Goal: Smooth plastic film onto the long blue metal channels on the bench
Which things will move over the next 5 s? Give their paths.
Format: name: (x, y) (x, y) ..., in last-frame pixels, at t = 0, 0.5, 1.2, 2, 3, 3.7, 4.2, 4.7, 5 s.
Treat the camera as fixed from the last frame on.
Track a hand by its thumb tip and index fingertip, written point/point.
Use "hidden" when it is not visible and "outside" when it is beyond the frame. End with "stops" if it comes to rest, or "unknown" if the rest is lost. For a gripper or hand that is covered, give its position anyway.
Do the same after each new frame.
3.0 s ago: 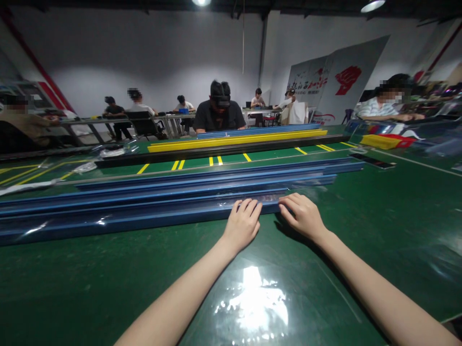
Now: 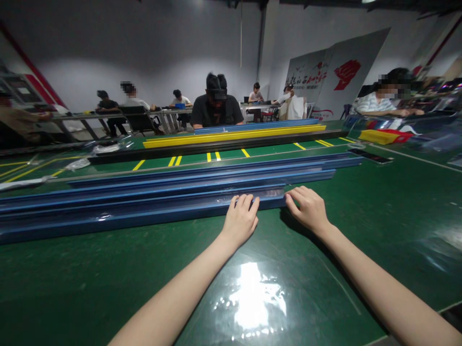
right hand: (287, 196)/(286, 201) (282, 201)/(280, 202) (299, 186)/(293, 190) (290, 187)/(288, 193) (289, 188)/(290, 190) (289, 188)/(287, 189) (289, 189)/(287, 191) stops

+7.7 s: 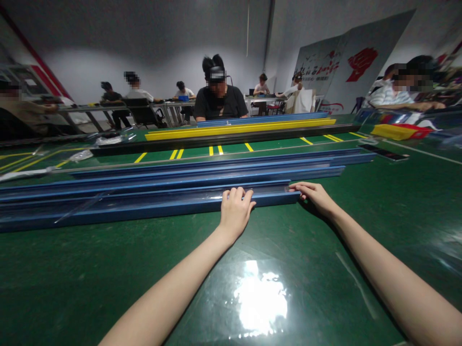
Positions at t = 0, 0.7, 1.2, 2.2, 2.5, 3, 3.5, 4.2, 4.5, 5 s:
left hand: (254, 202)/(251, 194) (255, 202)/(247, 199) (254, 202)/(246, 199) (254, 203)/(246, 198) (254, 203)/(246, 198) (254, 202)/(246, 199) (254, 203)/(246, 199) (251, 201)/(247, 198) (247, 201)/(245, 198) (236, 205)/(233, 199)
right hand: (294, 187)/(290, 188) (294, 187)/(289, 188) (297, 184)/(297, 189) (300, 186)/(298, 189) (299, 186)/(298, 189) (297, 184)/(296, 189) (296, 185)/(292, 190) (266, 201)/(269, 199) stops

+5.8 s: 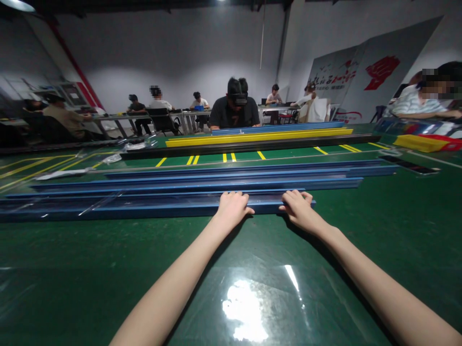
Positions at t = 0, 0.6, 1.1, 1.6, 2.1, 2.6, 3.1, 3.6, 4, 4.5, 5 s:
long blue metal channel: (165, 207) (173, 207) (178, 205) (179, 206) stops
clear plastic film strip: (186, 202) (192, 201) (194, 199) stops
right hand: (282, 205)/(283, 207) (293, 202)/(295, 205) (307, 201)/(308, 204) (304, 203)/(307, 205) (290, 205)/(290, 204) (287, 206)/(285, 199) (287, 207)/(285, 201) stops

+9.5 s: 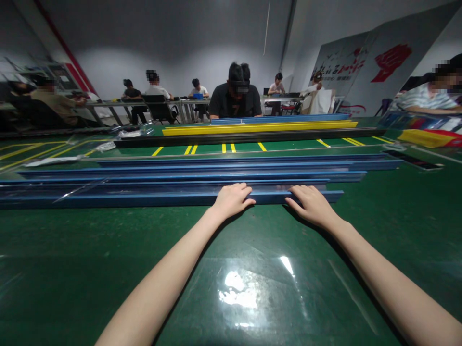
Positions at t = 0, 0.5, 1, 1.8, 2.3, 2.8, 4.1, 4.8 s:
long blue metal channel: (178, 196) (178, 196) (178, 196) (172, 197) (166, 196) (170, 196) (182, 199) (184, 197)
clear plastic film strip: (195, 191) (195, 191) (195, 192) (189, 191) (184, 190) (187, 191) (194, 193) (196, 193)
left hand: (254, 202)/(248, 196) (254, 202)/(248, 196) (255, 202)/(247, 196) (253, 199)/(250, 196) (250, 200)/(251, 193) (232, 202)/(225, 191) (236, 209)/(226, 193) (234, 206)/(225, 198)
right hand: (287, 199)/(288, 196) (287, 200)/(287, 196) (287, 198)/(289, 198) (287, 197)/(290, 198) (285, 193)/(289, 199) (248, 199)/(254, 198) (259, 201)/(267, 205) (264, 199)/(265, 197)

